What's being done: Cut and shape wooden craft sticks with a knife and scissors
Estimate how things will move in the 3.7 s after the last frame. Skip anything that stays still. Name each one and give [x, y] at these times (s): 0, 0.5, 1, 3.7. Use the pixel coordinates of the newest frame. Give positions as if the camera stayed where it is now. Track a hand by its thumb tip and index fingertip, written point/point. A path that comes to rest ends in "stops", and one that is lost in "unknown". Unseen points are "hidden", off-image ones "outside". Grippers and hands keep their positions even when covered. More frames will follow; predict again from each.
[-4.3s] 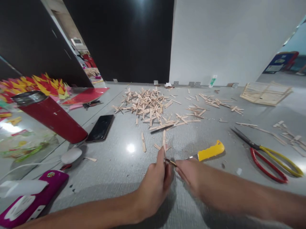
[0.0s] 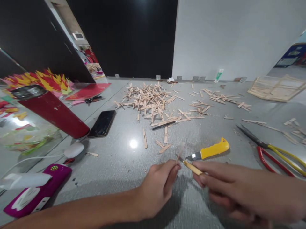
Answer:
slim gold craft knife: [197, 171] [196, 171] [200, 154] hidden
wooden craft stick: [179, 157] [178, 157] [175, 150] [180, 156]
left hand: [176, 167]/[176, 179] [175, 167]/[176, 179] [168, 147]/[170, 141] [184, 163]/[185, 181]
right hand: [191, 222]/[175, 197] [188, 185]/[193, 191] [181, 157]/[185, 168] unknown

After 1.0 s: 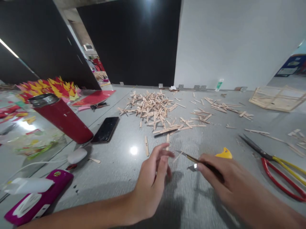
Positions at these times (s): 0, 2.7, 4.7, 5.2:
wooden craft stick: [176, 158] [182, 165] [161, 153] [164, 157]
left hand: [169, 155]/[171, 149] [185, 173]/[186, 192] [180, 163]/[168, 158] [177, 168]/[171, 160]

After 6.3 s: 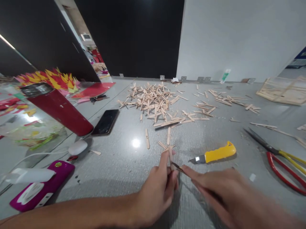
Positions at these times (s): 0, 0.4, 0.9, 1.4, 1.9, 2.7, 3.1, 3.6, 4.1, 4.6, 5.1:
slim gold craft knife: [184, 172] [185, 174] [192, 176] [196, 179] [202, 172] [192, 168] [196, 166] [195, 178] [187, 169] [184, 167] [193, 167]
wooden craft stick: [171, 158] [173, 160] [178, 167] [176, 164] [177, 160] [173, 153] [177, 157] [173, 153] [177, 157] [176, 155] [185, 160]
left hand: [179, 173]/[178, 158] [179, 175]/[179, 157] [182, 177]/[183, 157] [181, 179]/[183, 155] [181, 172]/[181, 150] [181, 165]/[180, 148] [182, 167]/[180, 150] [178, 163]/[181, 156] [178, 170]/[183, 156] [176, 172]/[179, 151] [181, 176]/[186, 159]
right hand: [198, 185]/[180, 186] [201, 185]/[182, 184] [197, 188]/[184, 198] [194, 182]/[184, 187] [206, 176]/[184, 161] [224, 185]/[191, 164] [216, 174]/[198, 174] [194, 182]/[192, 196] [187, 177]/[190, 184] [183, 165]/[184, 177] [191, 169]/[202, 181]

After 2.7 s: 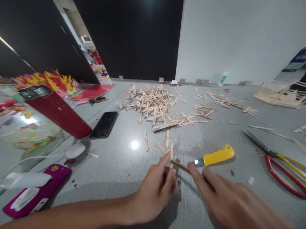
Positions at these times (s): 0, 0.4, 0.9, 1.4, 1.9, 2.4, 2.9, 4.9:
slim gold craft knife: [190, 172] [194, 170] [193, 182] [186, 173] [182, 171] [192, 171] [191, 184] [206, 125]
wooden craft stick: [172, 156] [176, 161] [171, 156] [175, 160] [175, 158] [183, 164] [183, 177] [185, 168]
left hand: [179, 168]/[179, 151] [180, 171]/[179, 153] [176, 166]/[179, 159] [177, 173]/[182, 159] [175, 176]/[178, 153] [179, 180]/[185, 162] [192, 190]/[187, 187] [182, 170]/[183, 186]
right hand: [222, 189]/[190, 167] [215, 178]/[196, 178] [192, 186]/[190, 201] [185, 180]/[189, 188] [182, 169]/[182, 181] [189, 173]/[201, 185] [193, 185]/[200, 197] unknown

